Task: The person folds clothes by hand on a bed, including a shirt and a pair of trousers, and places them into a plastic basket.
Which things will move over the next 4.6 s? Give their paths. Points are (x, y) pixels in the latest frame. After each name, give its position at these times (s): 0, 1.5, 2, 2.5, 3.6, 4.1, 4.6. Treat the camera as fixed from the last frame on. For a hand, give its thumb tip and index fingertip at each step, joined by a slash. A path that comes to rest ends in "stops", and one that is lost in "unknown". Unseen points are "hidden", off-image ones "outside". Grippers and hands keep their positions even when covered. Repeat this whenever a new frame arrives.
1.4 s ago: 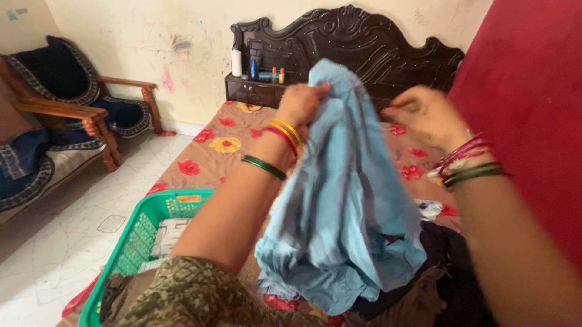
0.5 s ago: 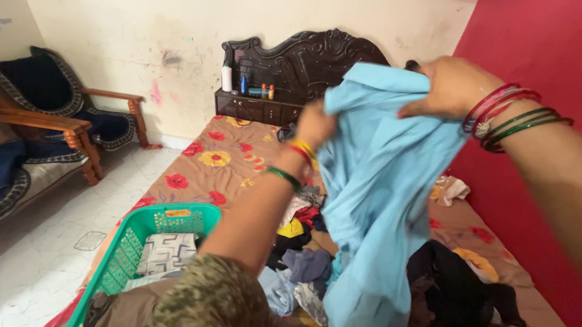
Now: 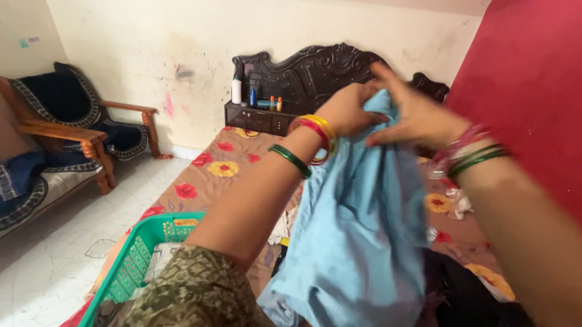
light blue shirt: (359, 223) (345, 316) (346, 313) (359, 323) (347, 315) (362, 311) (367, 303)
left hand: (388, 121)/(387, 94) (321, 255)/(321, 248) (315, 259)/(314, 246) (352, 273)/(346, 261) (326, 254)/(327, 244) (336, 238)/(331, 228) (346, 244)/(336, 236)
right hand: (374, 144)/(378, 72) (338, 273)/(343, 255) (357, 261)/(352, 241) (359, 254)/(370, 245) (344, 265)/(347, 248) (349, 243)/(357, 230) (356, 227)/(357, 217)

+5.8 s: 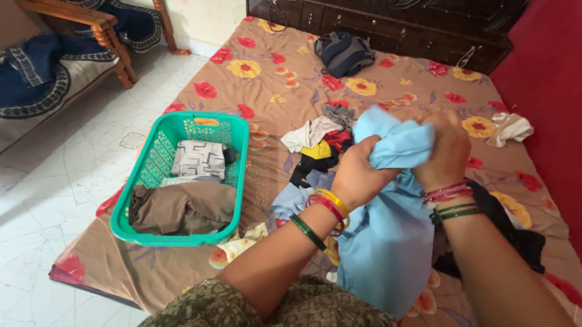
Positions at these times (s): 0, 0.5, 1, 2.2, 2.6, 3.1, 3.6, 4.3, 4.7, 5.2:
light blue shirt: (387, 218) (385, 222) (382, 221) (370, 215) (377, 216) (343, 200) (365, 214) (356, 213) (362, 218) (360, 217)
left hand: (398, 168)/(389, 156) (379, 150)/(386, 136) (379, 156)/(386, 158) (362, 131)/(343, 142) (377, 136)/(342, 143) (276, 107)/(261, 114) (348, 140)/(313, 103) (352, 116)/(360, 122) (379, 132)/(370, 141) (360, 145)/(354, 139)
right hand: (405, 128)/(419, 128) (402, 149)/(409, 124) (403, 171)/(388, 153) (388, 152)/(389, 156) (409, 154)/(408, 137) (554, 83)/(561, 66) (469, 114)/(462, 102) (420, 141)/(410, 147) (394, 150)/(399, 150) (426, 146)/(428, 147)

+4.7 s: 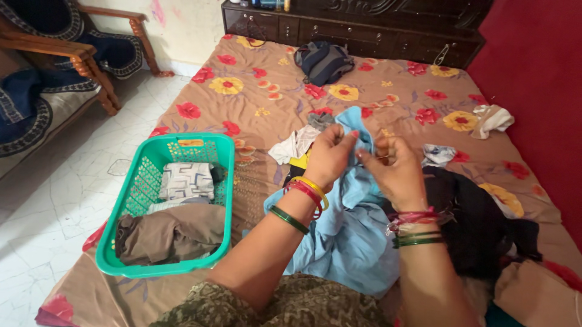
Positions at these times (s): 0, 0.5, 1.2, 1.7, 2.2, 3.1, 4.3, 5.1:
light blue shirt: (347, 223) (346, 222) (306, 218) (338, 191) (339, 185) (333, 180) (338, 207) (348, 210)
left hand: (355, 135)/(347, 144) (337, 149)/(331, 144) (248, 106)/(262, 121) (292, 171)/(284, 158) (297, 108)/(314, 106) (272, 85)/(239, 63) (339, 130)/(327, 106) (327, 132)/(337, 132)
right hand: (371, 151)/(377, 150) (402, 143)/(403, 144) (321, 211)/(315, 194) (377, 70)/(363, 73) (356, 135)/(357, 110) (356, 84)/(359, 87) (332, 94)/(330, 83) (375, 151)/(385, 132)

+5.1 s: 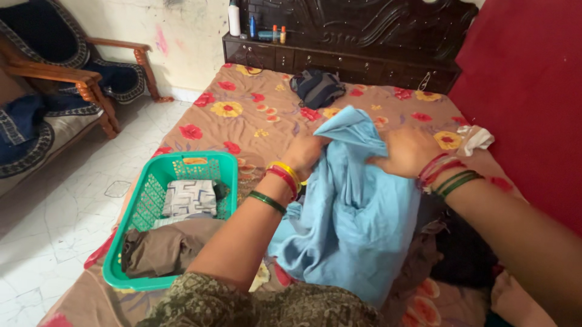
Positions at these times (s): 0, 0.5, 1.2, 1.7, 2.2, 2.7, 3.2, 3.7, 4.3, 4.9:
light blue shirt: (353, 213) (352, 217) (363, 246) (370, 250) (366, 238) (352, 234) (329, 228) (329, 236) (330, 227) (327, 219)
left hand: (331, 143)/(340, 143) (336, 157)/(342, 153) (356, 187)/(358, 184) (358, 198)/(360, 197) (339, 206)/(338, 200) (352, 203)/(346, 194) (325, 187)/(323, 179) (320, 192)/(321, 185) (328, 186)/(330, 183) (320, 181)/(319, 174)
right hand: (375, 158)/(383, 142) (368, 170)/(363, 155) (380, 202)/(385, 190) (383, 210)/(384, 198) (381, 197)/(375, 183) (365, 188)/(368, 178) (339, 189)/(340, 178) (336, 209)/(345, 202) (337, 189)/(341, 180) (334, 186)/(338, 174)

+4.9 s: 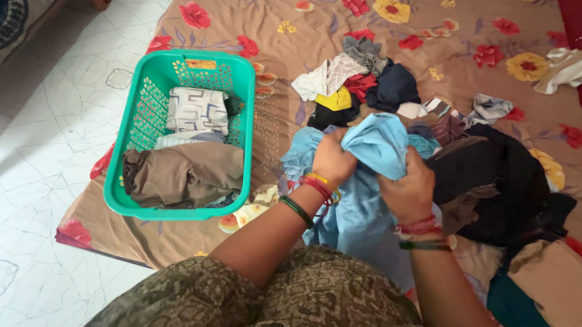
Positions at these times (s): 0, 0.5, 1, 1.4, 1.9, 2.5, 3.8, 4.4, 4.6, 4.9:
light blue shirt: (362, 202) (371, 204) (369, 211) (379, 214) (384, 205) (375, 211) (389, 227) (374, 207) (392, 218) (413, 225)
left hand: (362, 146)/(361, 134) (368, 164)/(370, 141) (380, 164)/(384, 149) (383, 170)/(386, 148) (382, 158)/(392, 152) (381, 149)/(385, 148) (374, 184)/(379, 151) (319, 144)/(295, 128) (356, 154)/(323, 114) (452, 160)/(464, 117)
right hand: (382, 163)/(392, 147) (406, 152)/(399, 148) (403, 157)/(417, 150) (417, 164)/(414, 144) (412, 160)/(414, 129) (396, 167)/(400, 166) (470, 172)/(469, 177) (538, 143)/(521, 142) (506, 138)/(489, 138) (478, 126)/(460, 125)

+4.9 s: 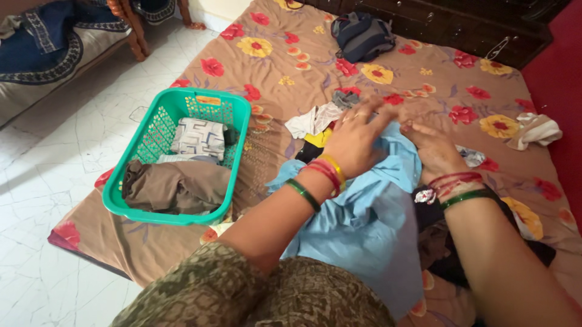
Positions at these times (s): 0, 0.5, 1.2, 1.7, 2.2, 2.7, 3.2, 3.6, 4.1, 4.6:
light blue shirt: (364, 213) (363, 210) (351, 220) (344, 211) (343, 188) (354, 178) (363, 173) (388, 159) (400, 119) (438, 90)
left hand: (379, 149)/(381, 114) (388, 142)/(383, 123) (369, 195)/(371, 189) (312, 180)/(310, 176) (342, 152)/(344, 149) (334, 127)/(336, 110) (350, 74)/(339, 71) (333, 50)/(337, 38) outside (408, 131)/(400, 118)
right hand: (405, 130)/(394, 131) (408, 142)/(404, 122) (394, 168)/(396, 150) (349, 182)/(342, 169) (347, 147)/(339, 118) (394, 123)/(391, 92) (444, 84)/(431, 60) (448, 71)/(466, 47) (487, 4)/(482, 29) outside

